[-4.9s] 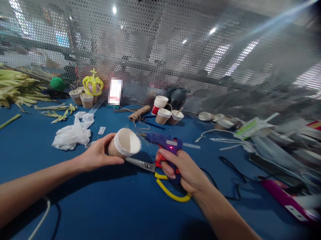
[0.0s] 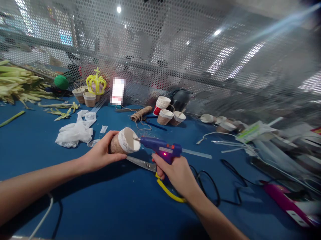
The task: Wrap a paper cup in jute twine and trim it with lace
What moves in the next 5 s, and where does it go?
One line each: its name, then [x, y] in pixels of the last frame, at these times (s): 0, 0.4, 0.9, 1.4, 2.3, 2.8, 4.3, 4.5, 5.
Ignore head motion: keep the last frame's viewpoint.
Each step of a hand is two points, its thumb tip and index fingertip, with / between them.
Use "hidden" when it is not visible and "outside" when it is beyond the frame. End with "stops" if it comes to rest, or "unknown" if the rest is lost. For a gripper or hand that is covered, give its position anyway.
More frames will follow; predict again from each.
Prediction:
twine-wrapped paper cup with lace trim: [125, 141] [126, 144] [128, 149] [127, 147] [124, 141] [125, 142] [123, 140] [123, 139] [122, 136]
left hand: [127, 154]/[123, 136] [127, 158]/[125, 137] [127, 163]/[127, 142] [126, 161]/[127, 140] [125, 155]/[121, 133] [126, 157]/[122, 134] [124, 153]/[120, 131] [124, 152]/[119, 131] [124, 150]/[118, 130]
right hand: [152, 154]/[156, 170] [157, 152]/[167, 172] [159, 154]/[171, 172] [159, 156]/[174, 177] [158, 152]/[158, 162] [157, 155]/[160, 166] [159, 161]/[154, 159] [160, 163]/[155, 157] [157, 155]/[158, 165]

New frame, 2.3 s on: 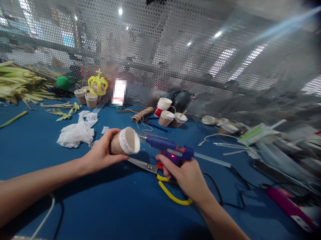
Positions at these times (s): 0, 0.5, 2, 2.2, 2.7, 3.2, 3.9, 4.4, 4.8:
twine-wrapped paper cup with lace trim: [125, 142] [126, 143] [124, 141] [124, 140] [123, 137] [122, 135] [127, 143] [126, 144] [126, 146]
blue hot glue gun: [172, 150] [169, 151] [168, 152] [168, 152] [170, 151] [174, 147] [161, 154] [166, 149] [167, 148]
left hand: [126, 156]/[123, 134] [127, 158]/[124, 135] [126, 154]/[121, 132] [126, 153]/[121, 132] [125, 151]/[120, 131] [124, 148]/[120, 129] [128, 159]/[127, 135] [128, 156]/[124, 138] [127, 160]/[125, 140]
right hand: [159, 154]/[160, 164] [159, 157]/[162, 168] [160, 163]/[156, 161] [162, 165]/[157, 159] [159, 156]/[160, 167] [163, 151]/[160, 160] [157, 153]/[152, 157] [156, 154]/[158, 167] [159, 153]/[163, 169]

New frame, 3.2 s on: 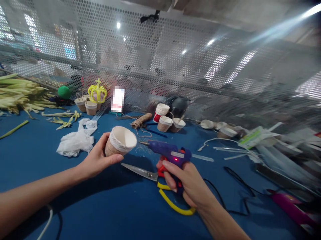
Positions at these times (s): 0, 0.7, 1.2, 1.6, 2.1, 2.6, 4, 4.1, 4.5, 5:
twine-wrapped paper cup with lace trim: [120, 142] [125, 150] [124, 151] [125, 153] [125, 152] [123, 150] [123, 147] [123, 147] [125, 153] [125, 154]
blue hot glue gun: [172, 153] [159, 160] [164, 156] [165, 154] [168, 154] [162, 154] [162, 157] [166, 154] [169, 154] [169, 156]
left hand: [122, 156]/[118, 136] [127, 167]/[125, 142] [126, 164]/[123, 146] [126, 168]/[124, 147] [126, 167]/[124, 145] [126, 164]/[121, 141] [124, 160]/[119, 140] [124, 160]/[119, 140] [125, 167]/[124, 145] [123, 168]/[125, 147]
right hand: [161, 158]/[159, 167] [156, 160]/[150, 164] [155, 161]/[158, 174] [157, 160]/[162, 176] [159, 161]/[162, 174] [156, 159]/[154, 169] [153, 162]/[153, 174] [154, 160]/[153, 173] [158, 161]/[163, 176] [160, 165]/[177, 188]

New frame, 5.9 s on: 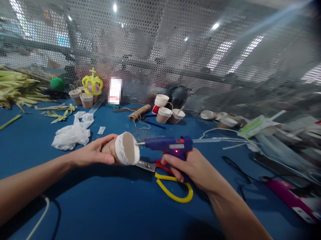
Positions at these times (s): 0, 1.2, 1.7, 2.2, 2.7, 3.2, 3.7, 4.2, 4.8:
twine-wrapped paper cup with lace trim: [122, 149] [120, 139] [122, 141] [120, 138] [123, 140] [121, 139] [122, 138] [122, 137] [121, 136]
blue hot glue gun: [172, 147] [169, 147] [172, 146] [165, 150] [172, 146] [167, 149] [174, 145] [169, 148] [169, 147]
left hand: [115, 160]/[125, 142] [118, 150]/[118, 129] [114, 139]/[119, 134] [113, 142]/[116, 130] [113, 143]/[119, 130] [111, 135]/[115, 128] [114, 148]/[119, 131] [115, 149]/[117, 128] [116, 149]/[116, 128]
right hand: [160, 157]/[174, 176] [158, 156]/[169, 177] [160, 152]/[168, 171] [157, 157]/[169, 178] [159, 153]/[168, 173] [157, 156]/[168, 176] [161, 152]/[169, 171] [159, 155]/[176, 182] [158, 154]/[175, 180]

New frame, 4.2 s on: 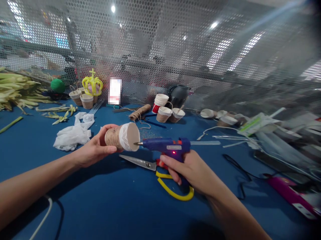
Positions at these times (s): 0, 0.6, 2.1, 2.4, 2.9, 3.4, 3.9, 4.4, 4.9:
blue hot glue gun: [170, 147] [169, 146] [160, 144] [160, 146] [162, 145] [167, 143] [168, 145] [166, 147] [165, 148]
left hand: [116, 148]/[118, 128] [118, 148]/[117, 128] [113, 132]/[129, 138] [114, 135]/[128, 141] [111, 131]/[126, 136] [112, 139]/[119, 129] [113, 138]/[118, 128] [114, 139]/[120, 130] [116, 142]/[118, 129]
right hand: [160, 154]/[177, 180] [159, 153]/[176, 178] [157, 148]/[154, 156] [155, 151]/[152, 159] [156, 151]/[154, 160] [157, 147]/[154, 159] [158, 151]/[169, 175] [157, 154]/[171, 176] [157, 154]/[164, 172]

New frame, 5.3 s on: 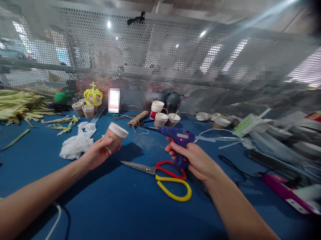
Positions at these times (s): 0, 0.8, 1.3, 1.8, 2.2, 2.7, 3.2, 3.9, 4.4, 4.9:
twine-wrapped paper cup with lace trim: [115, 137] [134, 132] [133, 128] stops
blue hot glue gun: [178, 137] [171, 135] [168, 141] stops
thin metal wire: hidden hidden hidden hidden hidden hidden [131, 112] [153, 116] [140, 155] [135, 177]
left hand: [113, 139]/[116, 135] [135, 143]/[133, 130] [121, 123]/[120, 121] unknown
right hand: [168, 143]/[167, 146] [168, 136]/[175, 145] [168, 141]/[173, 142] [168, 141]/[169, 142] [173, 146]/[171, 146] [170, 147]/[168, 149] [158, 127]/[150, 125] [208, 114]/[204, 119] [149, 134]/[149, 137] [134, 140]/[136, 145]

